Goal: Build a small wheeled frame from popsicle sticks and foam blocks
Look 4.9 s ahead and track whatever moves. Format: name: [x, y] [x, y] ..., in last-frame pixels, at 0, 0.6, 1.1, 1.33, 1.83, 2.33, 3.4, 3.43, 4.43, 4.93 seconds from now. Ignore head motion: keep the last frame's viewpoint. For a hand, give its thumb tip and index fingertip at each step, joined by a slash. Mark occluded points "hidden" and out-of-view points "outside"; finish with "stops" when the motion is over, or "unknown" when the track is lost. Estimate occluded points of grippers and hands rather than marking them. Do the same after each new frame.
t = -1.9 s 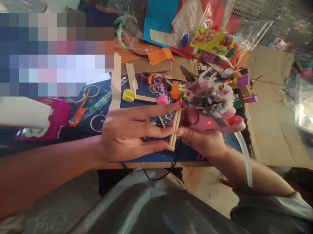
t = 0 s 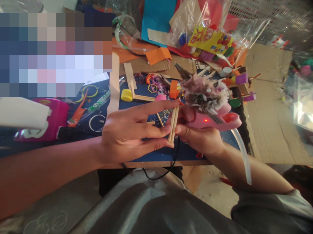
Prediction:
pink hot glue gun: [209, 107] [207, 109] [207, 108] [204, 99] [213, 105] [205, 117] stops
panel of glued wooden sticks: [174, 125] [172, 123] [168, 123] [157, 104] [158, 103] [157, 101] [157, 101] [157, 101] [158, 102] [159, 104]
left hand: [169, 144]/[167, 137] [171, 144]/[164, 132] [173, 145]/[154, 131] [166, 119]/[146, 107] [161, 142]/[148, 96] [160, 137]/[149, 95] [159, 139]/[148, 97] [159, 138]/[148, 97] [160, 143]/[149, 100] [162, 145]/[152, 104]
right hand: [165, 134]/[187, 122] [165, 139]/[177, 130] [168, 140]/[183, 123] [165, 127]/[184, 114] [203, 125]/[197, 127] [188, 139]/[170, 126] [184, 138]/[172, 128] [184, 138]/[171, 128] [185, 139]/[176, 127] [186, 140]/[178, 132]

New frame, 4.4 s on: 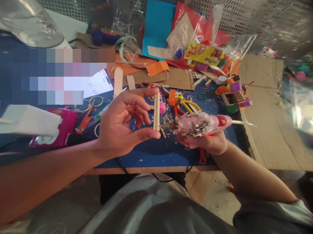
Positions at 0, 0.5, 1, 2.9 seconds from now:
panel of glued wooden sticks: [156, 112] [158, 113] [159, 114] [160, 120]
left hand: [159, 148]/[149, 110] [160, 150]/[151, 113] [161, 153]/[152, 114] [159, 152]/[153, 115]

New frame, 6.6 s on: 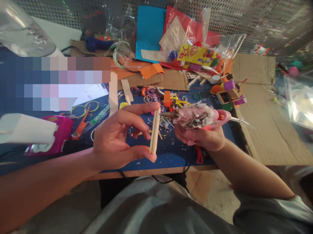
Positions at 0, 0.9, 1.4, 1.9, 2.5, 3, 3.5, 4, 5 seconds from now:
pink hot glue gun: [198, 116] [199, 115] [198, 115] [195, 115] [171, 118] [163, 122] [192, 108] [208, 116] [206, 120]
panel of glued wooden sticks: [155, 131] [156, 132] [155, 133] [156, 131] [134, 100] [126, 91] [139, 104] [159, 129] [160, 129]
short single wooden stick: [160, 135] [160, 135] [160, 135] [160, 135] [160, 135] [156, 133] [162, 121] hidden [152, 131]
left hand: [153, 174]/[147, 136] [158, 156]/[151, 131] [154, 159]/[151, 134] [157, 177]/[148, 139] [144, 132]/[124, 106] [139, 120]/[118, 98] [149, 134]/[130, 110] [164, 159]/[152, 128] [165, 159]/[151, 133]
right hand: [184, 135]/[174, 126] [185, 133]/[176, 126] [185, 133]/[177, 125] [184, 134]/[172, 125] [159, 137]/[157, 118] [162, 138]/[155, 126] [160, 132]/[163, 120] [162, 149]/[156, 110] [157, 148]/[151, 117]

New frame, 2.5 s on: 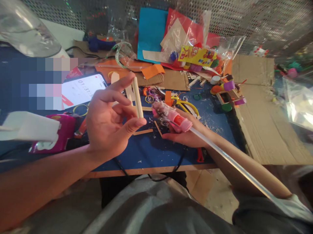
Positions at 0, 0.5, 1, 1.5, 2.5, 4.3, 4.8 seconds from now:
pink hot glue gun: [172, 117] [164, 122] [193, 107] [209, 115] [207, 118] [205, 123] [206, 123]
panel of glued wooden sticks: [137, 98] [130, 90] [142, 103] [161, 127] [162, 127] [159, 135] [159, 135]
short single wooden stick: [158, 129] [159, 131] [165, 118] [167, 125] [165, 127] [162, 134] [162, 134]
left hand: [147, 130]/[128, 104] [143, 118]/[122, 97] [152, 132]/[134, 108] [166, 156]/[155, 126] [167, 157]/[154, 130] [167, 171]/[156, 131] [169, 172]/[155, 131]
right hand: [161, 136]/[159, 117] [163, 137]/[156, 125] [161, 131]/[164, 119] [164, 147]/[158, 109] [159, 146]/[153, 116] [157, 153]/[161, 100] [158, 156]/[162, 102]

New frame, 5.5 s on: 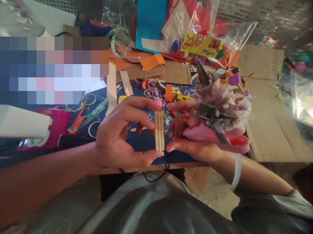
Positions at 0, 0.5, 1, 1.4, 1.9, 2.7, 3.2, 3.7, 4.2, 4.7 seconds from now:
pink hot glue gun: [219, 118] [213, 119] [213, 120] [212, 118] [211, 119] [206, 122] [201, 123] [198, 121] [195, 118] [219, 86]
panel of glued wooden sticks: [159, 131] [160, 133] [160, 132] [161, 130] [160, 130] [163, 134] [162, 134] [162, 135] [162, 132] [152, 110]
short single wooden stick: [162, 131] [163, 133] [163, 132] [164, 130] [164, 129] [165, 136] [164, 136] [164, 137] [164, 133] [154, 111]
left hand: [164, 170]/[155, 127] [162, 185]/[157, 129] [165, 178]/[155, 129] [161, 169]/[154, 127] [165, 157]/[155, 126] [159, 152]/[161, 120] [165, 149]/[164, 120] [166, 149]/[163, 124] [164, 152]/[160, 119] [157, 119]/[146, 104]
right hand: [160, 151]/[170, 131] [158, 154]/[168, 110] [159, 155]/[166, 104] [157, 147]/[163, 108] [157, 147]/[158, 115] [161, 133]/[162, 128] [156, 134]/[157, 129] unknown

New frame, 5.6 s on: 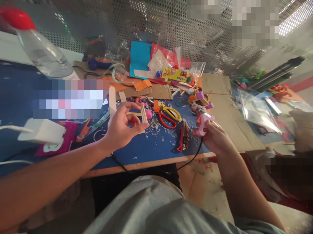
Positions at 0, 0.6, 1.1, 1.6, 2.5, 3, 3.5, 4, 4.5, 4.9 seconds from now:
pink hot glue gun: [202, 120] [192, 119] [200, 115] [186, 100] [172, 104] [178, 100] [179, 100] [177, 103] [175, 102] [171, 103]
panel of glued wooden sticks: [144, 114] [149, 122] [152, 131] [138, 108] [154, 119] [161, 114] [160, 113] [159, 116] [159, 114] [159, 119]
short single wooden stick: [146, 114] [151, 122] [154, 131] [140, 107] [156, 120] [162, 115] [162, 114] [160, 117] [160, 115] [160, 119]
stick axle with yellow and pink foam wheels: [137, 114] [137, 114] [137, 114] [137, 114] [137, 114] [136, 114] [137, 122] [141, 132] [142, 133] [145, 128]
left hand: [151, 127]/[137, 112] [152, 134]/[146, 119] [153, 141]/[152, 127] [143, 117]/[132, 104] [153, 130]/[148, 107] [131, 107]/[127, 99] [133, 106]/[138, 103] [139, 122]/[139, 110] [144, 132]/[145, 111] [148, 128]/[145, 113]
right hand: [204, 120]/[199, 122] [189, 122]/[193, 116] [199, 117]/[201, 116] [186, 103]/[186, 108] [151, 118]/[160, 115] [161, 110]/[168, 109] [159, 111]/[167, 108] [155, 117]/[165, 111] [155, 114]/[165, 110] [154, 115]/[161, 111]

